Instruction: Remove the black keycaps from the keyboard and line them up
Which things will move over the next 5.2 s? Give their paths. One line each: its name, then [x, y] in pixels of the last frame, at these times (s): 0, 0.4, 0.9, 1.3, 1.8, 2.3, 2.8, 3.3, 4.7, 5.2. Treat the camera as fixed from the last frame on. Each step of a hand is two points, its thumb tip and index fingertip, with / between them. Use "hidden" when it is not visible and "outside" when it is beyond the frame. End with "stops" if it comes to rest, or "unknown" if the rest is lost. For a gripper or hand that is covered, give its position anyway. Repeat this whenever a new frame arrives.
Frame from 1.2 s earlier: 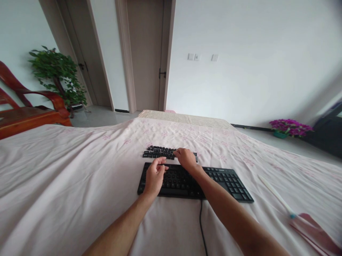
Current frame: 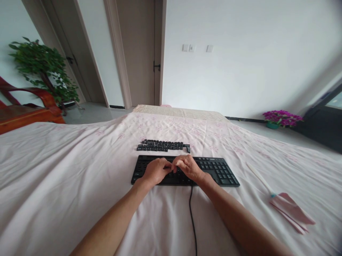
thin metal prying tool: [181, 163] [182, 160] [181, 160] [180, 160] [178, 158] [177, 156] hidden hidden hidden hidden
black keycap: hidden hidden hidden hidden hidden [173, 158] [173, 151] [171, 149] hidden hidden
left hand: [171, 170]/[173, 171] [172, 170]/[175, 171] [176, 171]/[175, 169] [178, 170]/[176, 171] [177, 170]/[177, 169] [172, 163]/[169, 153] [165, 155]/[162, 149] [164, 156]/[163, 150] [175, 170]/[179, 168] [181, 172]/[180, 170]
right hand: [176, 161]/[172, 170] [178, 159]/[173, 169] [174, 166]/[175, 166] [173, 165]/[174, 168] [177, 162]/[176, 167] [177, 158]/[175, 158] [175, 150]/[174, 151] [172, 148]/[172, 149] [178, 161]/[179, 168] [178, 160]/[179, 168]

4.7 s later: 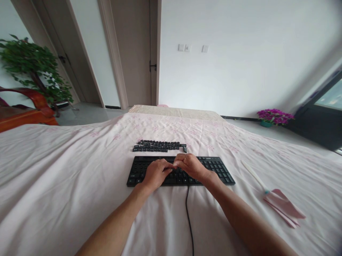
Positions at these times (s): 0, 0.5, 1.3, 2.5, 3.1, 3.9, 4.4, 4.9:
thin metal prying tool: hidden hidden hidden [176, 145] [179, 148] [185, 153] [185, 162] [186, 163]
left hand: [171, 170]/[175, 168] [177, 172]/[177, 170] [177, 169]/[178, 168] [167, 157]/[163, 149] [163, 155]/[161, 149] [171, 164]/[174, 159] [177, 171]/[179, 170] [182, 171]/[181, 171]
right hand: [175, 162]/[175, 168] [174, 161]/[176, 168] [179, 158]/[177, 167] [174, 152]/[173, 153] [172, 148]/[172, 150] [182, 151]/[178, 158] [181, 162]/[178, 169] [180, 162]/[178, 169]

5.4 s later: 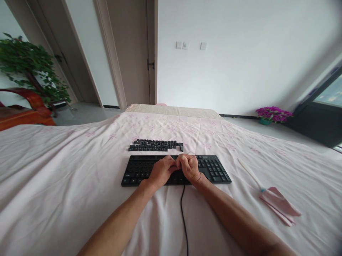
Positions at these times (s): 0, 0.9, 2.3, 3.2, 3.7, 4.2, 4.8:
black keyboard: [176, 170] [176, 170] [176, 170] [171, 178] [171, 174] [167, 171] [167, 171]
black keycap: hidden [171, 159] [183, 144] hidden hidden hidden hidden
left hand: [178, 167]/[178, 170] [172, 164]/[168, 149] [144, 143]/[150, 139] [127, 165]/[131, 159] [126, 159]/[130, 156] stops
right hand: [180, 154]/[179, 169] [174, 162]/[175, 163] [186, 144]/[187, 147] [217, 170]/[219, 177] [215, 162]/[217, 169] [180, 147]/[173, 145] [178, 148]/[170, 146]

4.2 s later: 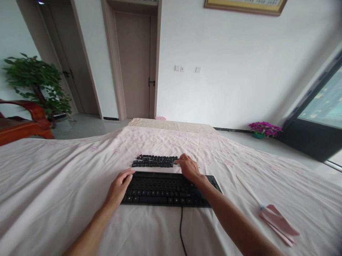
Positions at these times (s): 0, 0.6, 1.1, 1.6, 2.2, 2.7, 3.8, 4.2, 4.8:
left hand: [131, 175]/[134, 172] [132, 177]/[135, 173] [132, 176]/[135, 172] [130, 177]/[134, 171] [128, 175]/[131, 170] [125, 173]/[128, 168] [130, 174]/[132, 169] [170, 178]/[174, 177] [174, 188]/[177, 185]
right hand: [183, 164]/[175, 162] [180, 164]/[172, 162] [180, 161]/[173, 160] [201, 166]/[200, 162] [215, 182]/[216, 187] [215, 182]/[215, 184] [213, 171]/[207, 172] [190, 172]/[186, 176] [179, 179]/[177, 184]

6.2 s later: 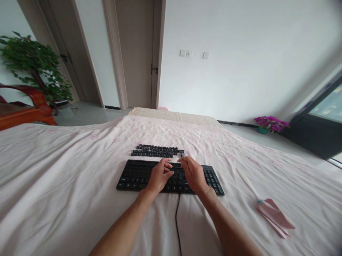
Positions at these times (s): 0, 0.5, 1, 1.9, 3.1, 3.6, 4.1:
thin metal prying tool: [183, 161] hidden hidden [182, 149] hidden hidden hidden
black keycap: hidden [172, 169] [175, 154] stops
left hand: [172, 173]/[172, 161] [171, 173]/[171, 160] [168, 169]/[168, 159] [168, 169]/[169, 160] [179, 180]/[179, 176] [184, 177]/[181, 180] [178, 174]/[180, 171]
right hand: [183, 163]/[178, 164] [176, 170]/[174, 169] [178, 155]/[177, 155] [178, 149]/[179, 154] [181, 171]/[180, 175] [183, 173]/[181, 178] [184, 171]/[177, 171]

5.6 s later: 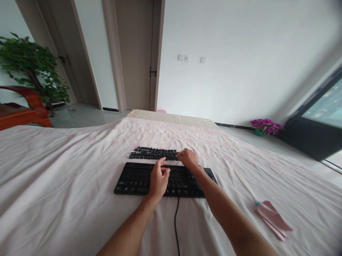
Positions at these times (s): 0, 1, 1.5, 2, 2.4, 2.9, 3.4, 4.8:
left hand: [168, 169]/[165, 159] [123, 163]/[124, 156] [119, 165]/[125, 159] [118, 180]/[124, 170] [119, 186]/[123, 177] [124, 180]/[124, 180] [124, 180]/[126, 179] [128, 159]/[131, 157]
right hand: [179, 157]/[179, 157] [209, 169]/[213, 177] [192, 156]/[189, 163] [126, 171]/[127, 172] [117, 174]/[118, 176] [115, 175]/[116, 178] [120, 173]/[121, 177] [162, 166]/[159, 168]

